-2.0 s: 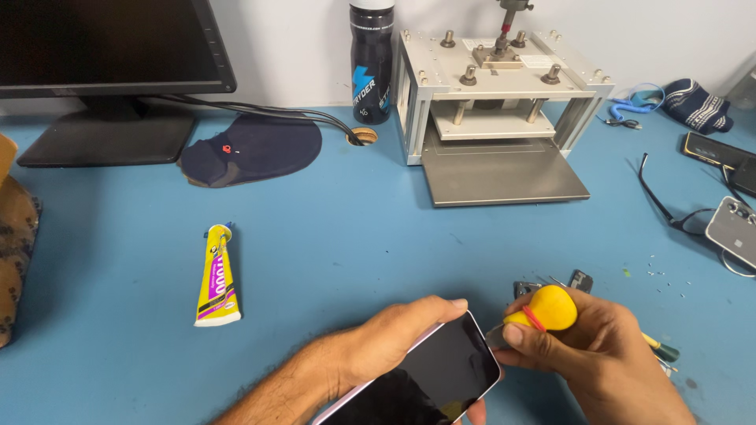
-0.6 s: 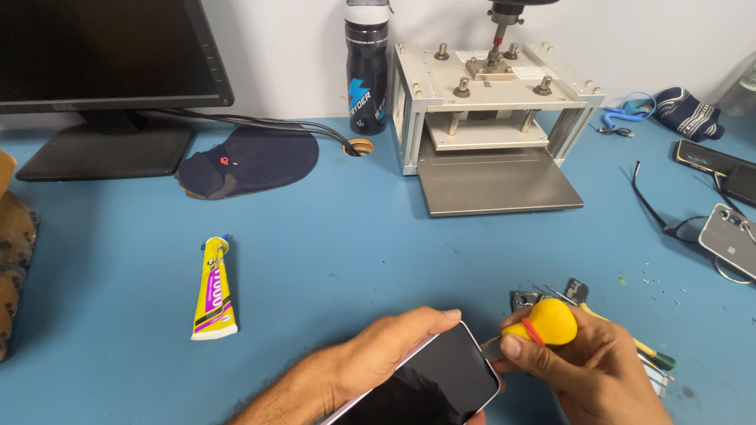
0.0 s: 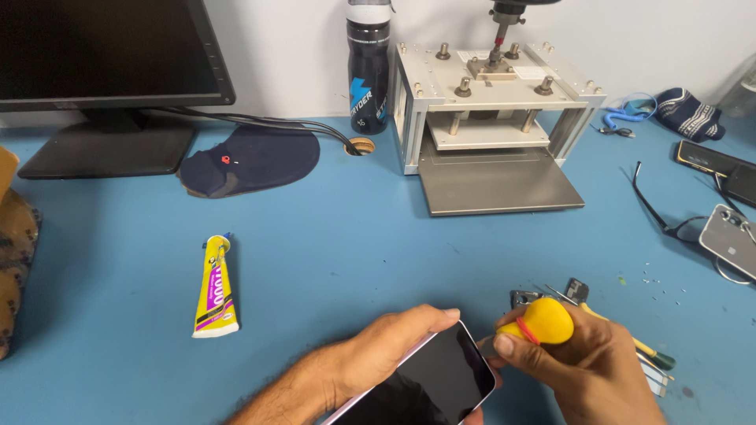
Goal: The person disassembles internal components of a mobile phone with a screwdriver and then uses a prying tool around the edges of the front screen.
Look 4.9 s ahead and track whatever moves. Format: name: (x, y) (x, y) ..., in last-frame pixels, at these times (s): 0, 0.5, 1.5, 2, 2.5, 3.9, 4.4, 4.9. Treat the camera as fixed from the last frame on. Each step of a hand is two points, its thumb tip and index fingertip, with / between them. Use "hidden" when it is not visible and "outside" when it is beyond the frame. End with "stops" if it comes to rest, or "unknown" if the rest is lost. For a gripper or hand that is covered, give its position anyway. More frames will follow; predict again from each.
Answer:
yellow-handled prying tool with red band: (528, 331) (529, 334) (535, 343) (536, 331) (529, 339) (518, 319) (517, 300) (526, 286)
left hand: (446, 315)/(472, 365) (443, 315)/(472, 367) (444, 312)/(475, 351) (437, 301)/(471, 362) (447, 303)/(480, 372) (447, 314)/(478, 373) (447, 297)/(492, 361) (452, 295)/(494, 334)
right hand: (505, 343)/(509, 324) (509, 345)/(511, 328) (527, 331)/(525, 307) (527, 336)/(540, 294) (507, 341)/(525, 318) (498, 336)/(501, 315) (507, 317)/(511, 279) (526, 287)/(532, 257)

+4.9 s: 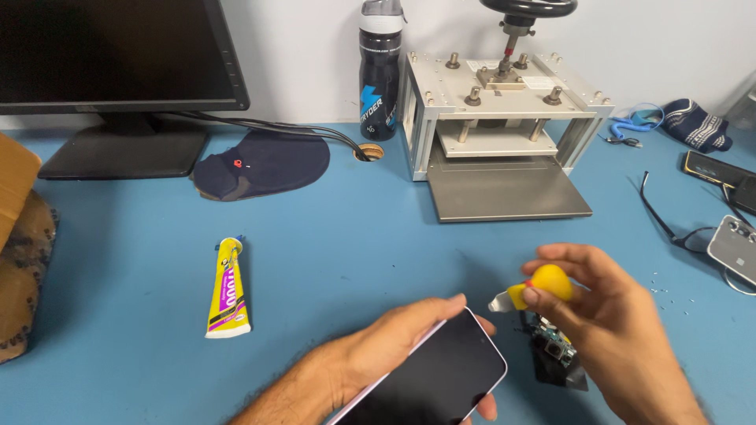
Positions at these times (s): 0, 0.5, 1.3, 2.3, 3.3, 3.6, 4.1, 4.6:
yellow-handled prying tool with red band: (532, 293) (546, 358) (542, 359) (522, 317) (515, 311) (516, 312) (515, 315) (522, 317)
left hand: (459, 300)/(500, 339) (457, 307)/(499, 354) (461, 307)/(489, 376) (458, 309)/(496, 372) (456, 309)/(485, 379) (458, 312)/(481, 381) (458, 314)/(482, 380) (450, 305)/(486, 372)
right hand: (531, 293)/(537, 264) (523, 364)/(532, 340) (518, 360)/(524, 338) (499, 334)/(504, 325) (498, 337)/(496, 326) (502, 339)/(498, 328) (507, 342)/(499, 329) (495, 330)/(498, 323)

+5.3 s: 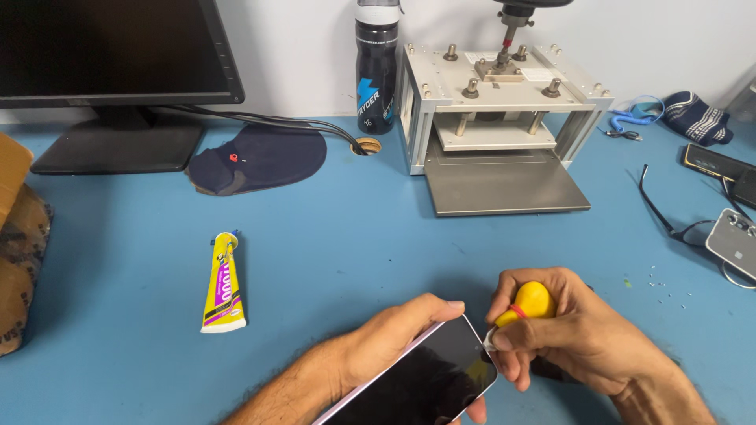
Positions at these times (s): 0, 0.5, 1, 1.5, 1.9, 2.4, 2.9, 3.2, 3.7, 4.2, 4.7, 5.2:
smartphone with black screen and lilac frame: (411, 385) (411, 385) (412, 379) (418, 370) (434, 359) (455, 372) (448, 361) (451, 365) (451, 363) (452, 365) (451, 366) (446, 368)
yellow-handled prying tool with red band: (520, 313) (519, 313) (516, 308) (528, 306) (559, 306) (582, 312) (578, 314) (576, 304) (572, 301) (568, 297) (559, 298) (551, 298)
left hand: (452, 306)/(475, 374) (450, 308)/(474, 372) (451, 301)/(485, 360) (476, 295)/(479, 315) (475, 407)/(501, 291) (500, 413)/(545, 336) (493, 397)/(516, 293) (498, 404)/(530, 312) (505, 415)/(531, 315) (498, 424)/(528, 327) (498, 415)/(525, 319) (497, 411)/(511, 307)
right hand: (500, 336)/(493, 326) (503, 339)/(495, 323) (502, 333)/(500, 313) (500, 337)/(512, 305) (524, 325)/(541, 297) (548, 343)/(562, 311) (544, 339)/(569, 317) (549, 340)/(565, 312) (544, 331)/(550, 311) (551, 311)/(546, 309) (554, 303)/(545, 308) (542, 301)/(533, 302)

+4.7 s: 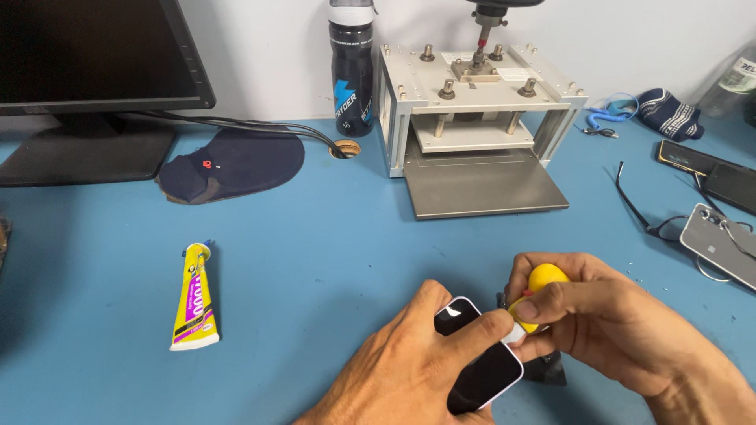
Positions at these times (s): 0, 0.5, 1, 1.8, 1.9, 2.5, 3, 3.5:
smartphone with black screen and lilac frame: (429, 373) (423, 376) (406, 378) (401, 378) (402, 380) (404, 382) stops
yellow-handled prying tool with red band: (534, 300) (526, 300) (515, 276) (542, 333) (543, 335) (534, 324) stops
left hand: (475, 422)/(501, 323) (474, 418)/(487, 311) (465, 422)/(481, 302) (459, 421)/(478, 300) (460, 424)/(478, 301) outside/(492, 303) (464, 421)/(496, 318) (478, 407)/(498, 308)
right hand: (529, 305)/(521, 311) (517, 304)/(509, 305) (496, 281)/(498, 279) (521, 344)/(542, 308) (520, 343)/(543, 311) (511, 352)/(512, 315) (509, 348)/(513, 316) (515, 354)/(508, 327)

